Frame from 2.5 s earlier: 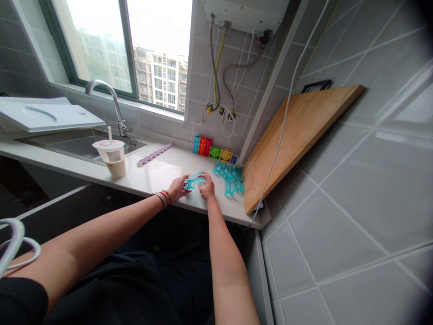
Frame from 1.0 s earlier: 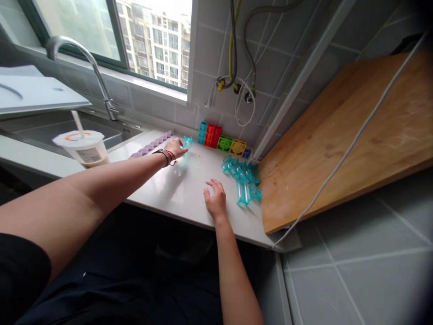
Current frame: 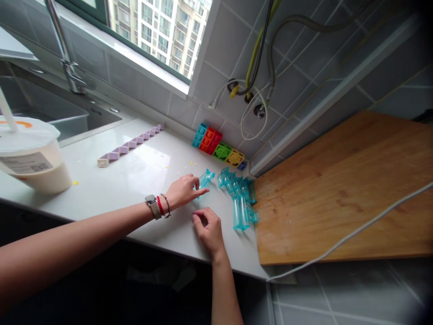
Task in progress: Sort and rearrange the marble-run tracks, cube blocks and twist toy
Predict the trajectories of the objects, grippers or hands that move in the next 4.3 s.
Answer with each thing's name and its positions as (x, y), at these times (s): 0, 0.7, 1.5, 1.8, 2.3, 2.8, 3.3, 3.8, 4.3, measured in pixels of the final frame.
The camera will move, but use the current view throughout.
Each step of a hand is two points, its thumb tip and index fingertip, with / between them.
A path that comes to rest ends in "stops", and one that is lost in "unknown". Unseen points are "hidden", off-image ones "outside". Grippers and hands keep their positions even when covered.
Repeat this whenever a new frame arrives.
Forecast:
translucent teal marble-run track piece: (204, 181) (215, 190) (229, 210) stops
purple and white snake twist toy: (132, 144) (132, 144) (132, 144) (132, 144) (132, 144) (142, 138) (159, 146) (130, 284) hidden
left hand: (208, 191)/(198, 192) (221, 205)/(215, 211) (229, 220)/(225, 220) (229, 225)/(232, 216) (185, 167)/(185, 160) (142, 150)/(141, 143) (152, 159)/(155, 150) (95, 302)/(135, 263) outside
right hand: (197, 216)/(193, 216) (189, 230)/(188, 233) unknown

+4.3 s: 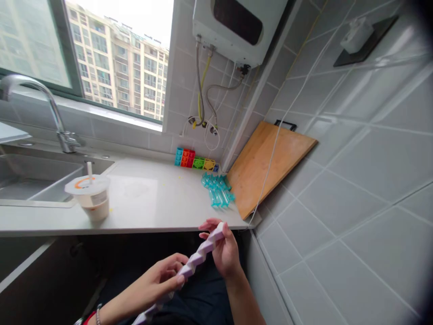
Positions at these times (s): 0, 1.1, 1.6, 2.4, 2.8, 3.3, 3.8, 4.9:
purple and white snake twist toy: (189, 267) (253, 315) outside outside outside outside outside (220, 316)
left hand: (185, 279)/(192, 268) (228, 299)/(222, 308) (218, 301)/outside outside outside outside outside (222, 317)/outside
right hand: (226, 223)/(209, 222) (249, 275)/(221, 286) (245, 292)/(208, 292) outside outside outside/(199, 270) (247, 293)/(177, 297) (235, 282)/(209, 293)

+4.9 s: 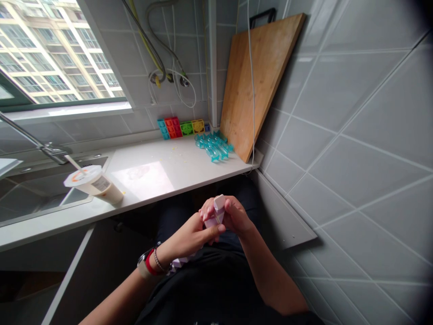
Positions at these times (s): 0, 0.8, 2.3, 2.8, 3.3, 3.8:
purple and white snake twist toy: (211, 222) (216, 235) (212, 214) (219, 229) (223, 221) (217, 218)
left hand: (226, 227)/(214, 237) (231, 244)/(219, 247) (227, 221)/(220, 222) (234, 240)/(222, 240) (233, 227)/(228, 229) (226, 222)/(221, 229)
right hand: (228, 201)/(211, 216) (232, 203)/(230, 216) (235, 189)/(232, 192) (237, 192)/(233, 200) (253, 191)/(248, 203) (249, 196)/(243, 203)

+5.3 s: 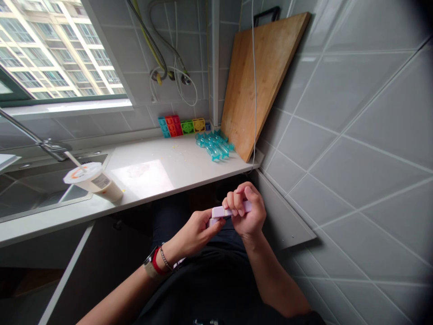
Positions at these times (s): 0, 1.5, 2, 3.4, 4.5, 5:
purple and white snake twist toy: (216, 215) (212, 206) (210, 214) (218, 221) (216, 238) (212, 232)
left hand: (226, 221)/(221, 229) (220, 210)/(216, 218) (224, 220)/(219, 222) (221, 217)/(223, 233) (229, 248)/(224, 253) (212, 236)/(213, 250)
right hand: (247, 188)/(241, 196) (244, 191)/(237, 195) (216, 196)/(214, 205) (236, 193)/(233, 207) (221, 214)/(222, 227) (220, 223)/(212, 223)

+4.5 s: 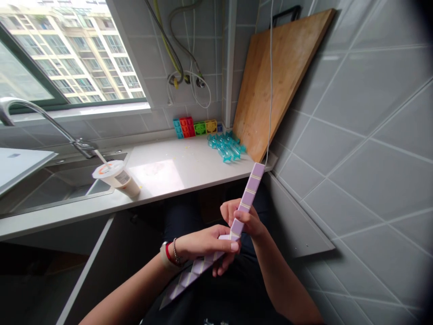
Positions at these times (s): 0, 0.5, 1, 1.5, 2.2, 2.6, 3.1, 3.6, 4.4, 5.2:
purple and white snake twist toy: (229, 238) (225, 231) (227, 208) (218, 208) (224, 224) (232, 210) (230, 207) (229, 211) (237, 199) (239, 204)
left hand: (241, 249)/(236, 254) (226, 235)/(225, 249) (226, 214)/(222, 226) (214, 201)/(222, 223) (233, 244)/(232, 245) (232, 223)/(227, 231) (224, 209)/(227, 229) (223, 212)/(230, 232) (230, 218)/(225, 231) (224, 209)/(227, 231)
right hand: (234, 215)/(235, 227) (233, 223)/(225, 223) (222, 196)/(224, 206) (223, 206)/(223, 200) (223, 212)/(223, 219) (229, 200)/(229, 210) (224, 208)/(230, 213) (218, 215)/(225, 219) (230, 198)/(232, 210) (217, 214)/(226, 218)

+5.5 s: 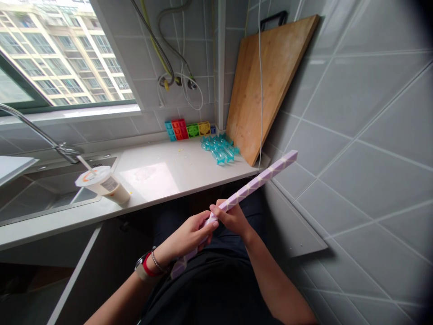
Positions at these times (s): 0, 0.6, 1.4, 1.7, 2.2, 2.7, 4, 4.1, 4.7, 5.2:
purple and white snake twist toy: (231, 201) (235, 200) (245, 207) (245, 195) (256, 199) (244, 202) (228, 184) (227, 190) (239, 199) (216, 207)
left hand: (220, 223)/(218, 227) (219, 222)/(217, 231) (213, 214)/(215, 237) (222, 228)/(218, 228) (218, 233)/(217, 240) (215, 227)/(221, 243) (185, 193)/(195, 213) (176, 189)/(191, 206) (186, 234)/(191, 233) (191, 248)/(201, 258)
right hand: (211, 208)/(222, 219) (219, 205)/(226, 218) (208, 227)/(223, 226) (218, 205)/(229, 215) (217, 222)/(234, 226) (223, 214)/(228, 232) (187, 208)/(198, 205) (185, 208)/(195, 206) (184, 228)/(202, 226) (193, 246)/(208, 242)

